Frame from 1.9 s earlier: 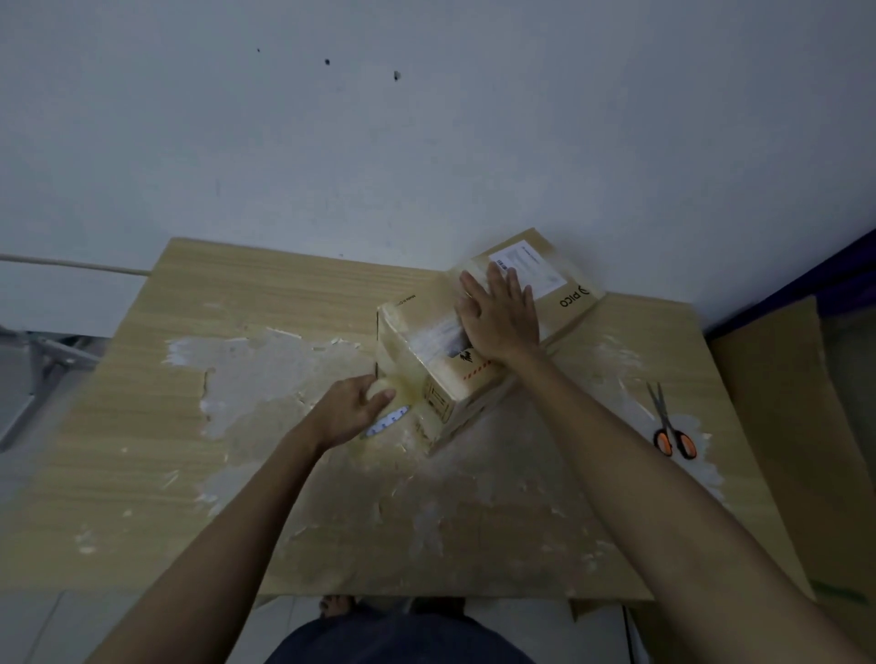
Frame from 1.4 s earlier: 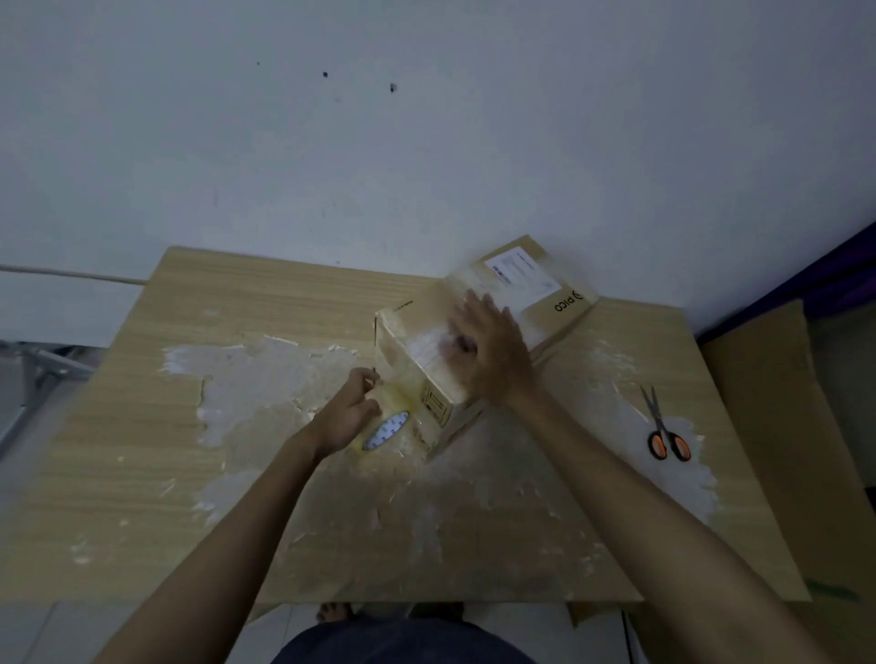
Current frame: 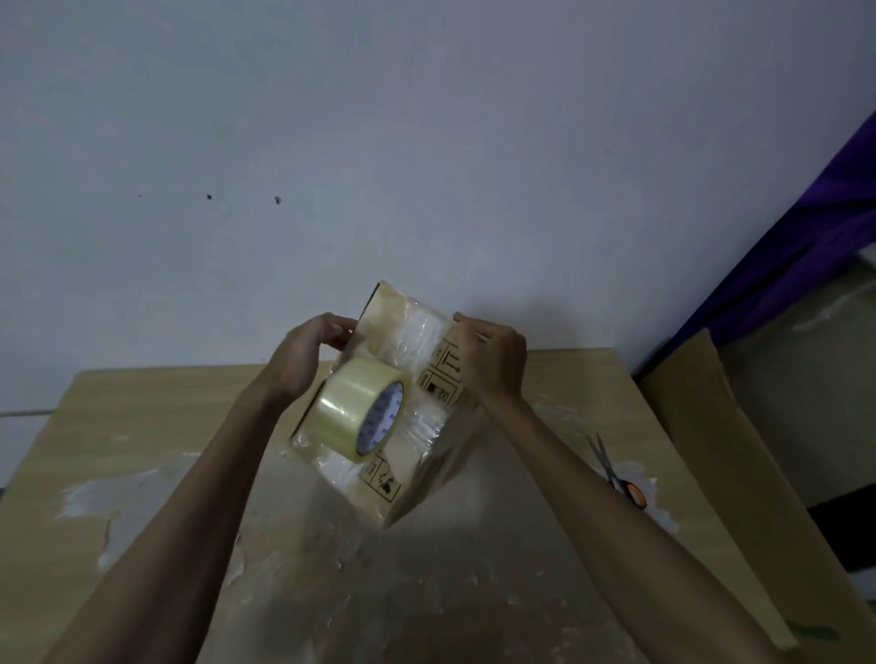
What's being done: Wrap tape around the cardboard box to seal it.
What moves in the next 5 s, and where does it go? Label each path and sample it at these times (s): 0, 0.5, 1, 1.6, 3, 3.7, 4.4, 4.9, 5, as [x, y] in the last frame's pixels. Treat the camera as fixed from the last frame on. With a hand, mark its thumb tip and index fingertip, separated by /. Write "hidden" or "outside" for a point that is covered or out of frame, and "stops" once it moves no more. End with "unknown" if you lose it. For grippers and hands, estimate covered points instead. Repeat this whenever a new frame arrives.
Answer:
brown cardboard box: [397, 408] [435, 368] [476, 370] [492, 386] [498, 379] stops
roll of clear packing tape: [359, 408] [359, 408] [465, 313] [519, 310] [506, 317] [506, 317] [506, 317] [503, 319] [498, 316]
scissors with black and orange handles: [616, 479] [616, 479] [616, 479] [616, 479] [616, 479] [620, 471] [639, 372] [609, 374] [602, 370]
left hand: [329, 328]/[367, 329] [394, 264]/[425, 281] [455, 271]/[466, 284] [504, 292]/[490, 328] [649, 429]/[648, 411] [626, 439]/[624, 430] [669, 331]/[672, 318] [538, 277]/[535, 281] [530, 276]/[523, 286]
right hand: [465, 318]/[466, 338] [514, 282]/[509, 312] [549, 295]/[538, 322] [571, 311]/[576, 346] [649, 430]/[651, 427] [617, 475]/[622, 480] [638, 373]/[633, 367] [600, 374]/[590, 388] [596, 370]/[586, 390]

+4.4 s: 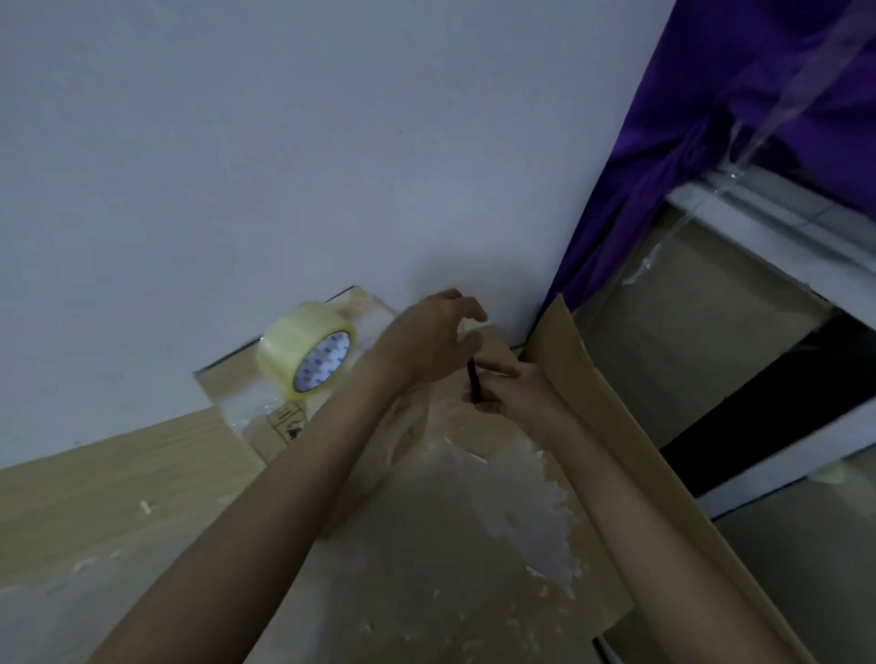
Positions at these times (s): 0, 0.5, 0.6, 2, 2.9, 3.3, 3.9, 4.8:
roll of clear packing tape: [307, 350] [303, 353] [298, 350] [299, 351] [293, 361] [383, 329] [495, 372] [486, 389]
scissors with black and orange handles: [472, 372] [423, 391] [416, 388] [366, 353] [370, 335] [438, 331] [508, 453] [515, 474]
left hand: [478, 330]/[484, 313] [331, 296]/[335, 300] [322, 298]/[325, 307] [340, 310]/[323, 300] [313, 316]/[320, 303] [405, 282]/[404, 275] [516, 332]/[513, 336] [474, 349]/[447, 359]
right hand: [469, 375]/[471, 365] [408, 399]/[407, 414] [406, 395]/[403, 417] [360, 333]/[357, 362] [367, 317]/[352, 349] [434, 336]/[432, 342] [509, 456]/[518, 455] [490, 403]/[493, 376]

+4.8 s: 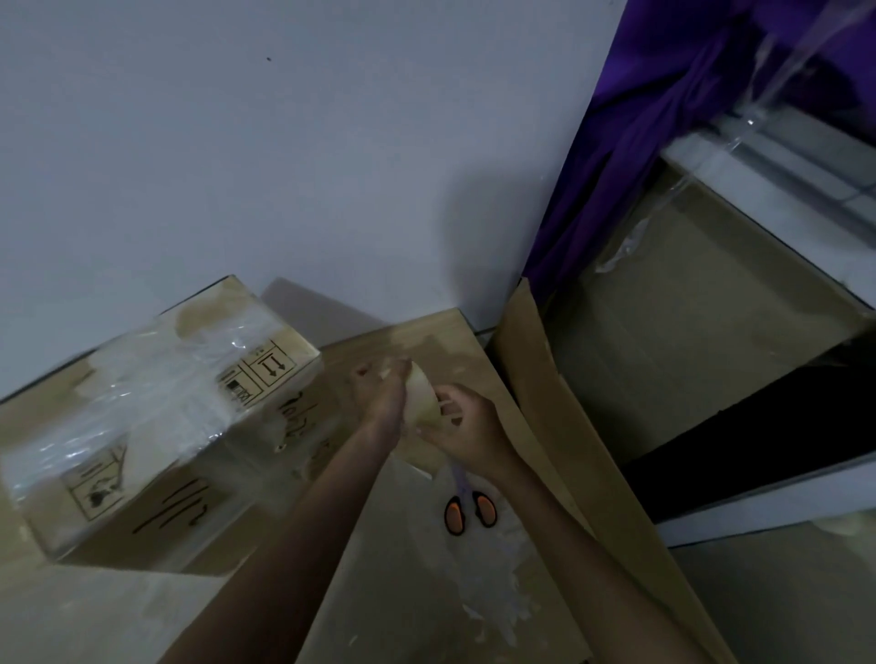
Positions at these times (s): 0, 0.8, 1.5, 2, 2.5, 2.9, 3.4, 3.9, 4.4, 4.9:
brown cardboard box: [178, 438] [178, 438] [178, 438] [178, 438] [178, 438] [178, 438] [178, 438] [200, 436] [145, 468] [141, 477]
roll of clear packing tape: [418, 404] [445, 377] [463, 380] [461, 380] [455, 374] stops
left hand: [403, 355]/[375, 364] [405, 374]/[409, 377] [416, 392]/[409, 376] [416, 391]/[411, 390] [423, 385]/[423, 373] [392, 360]/[395, 346] [162, 356]/[200, 344] [101, 376]/[93, 332] [9, 439]/outside outside
right hand: [416, 426]/[425, 389] [464, 388]/[451, 340] [463, 389]/[452, 360] [465, 372]/[445, 352] [452, 365]/[451, 333] [387, 337]/[399, 318] [219, 365]/[223, 337] [141, 383]/[205, 316] [77, 405]/[99, 341] outside/[118, 340]

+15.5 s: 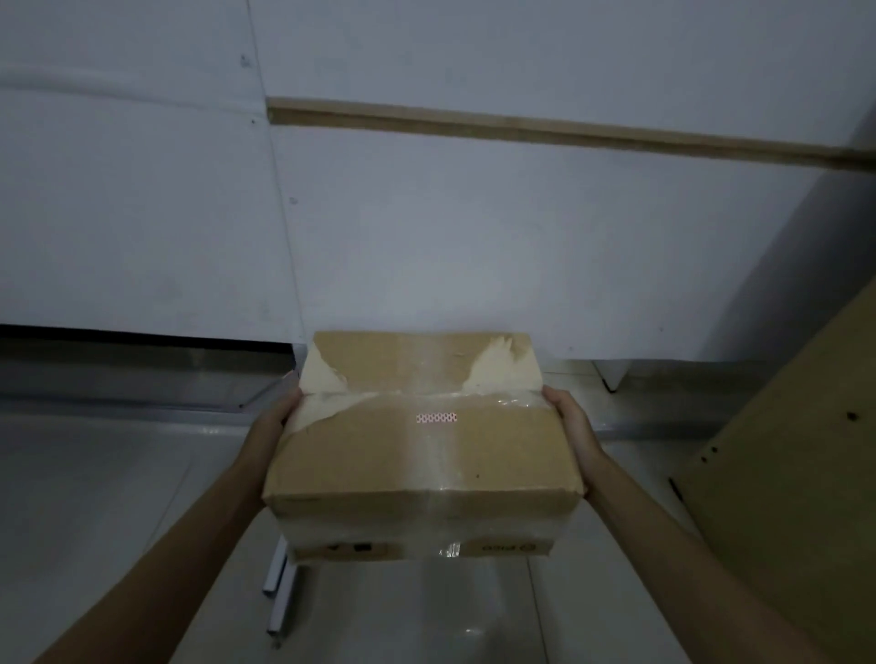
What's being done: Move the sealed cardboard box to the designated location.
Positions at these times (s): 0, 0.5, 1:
brown cardboard box: [424, 445] [423, 499] [428, 509]
left hand: [307, 389]/[333, 394] [321, 452]/[330, 440] [330, 470]/[333, 452]
right hand: [540, 386]/[511, 405] [521, 454]/[492, 472] [522, 471]/[501, 480]

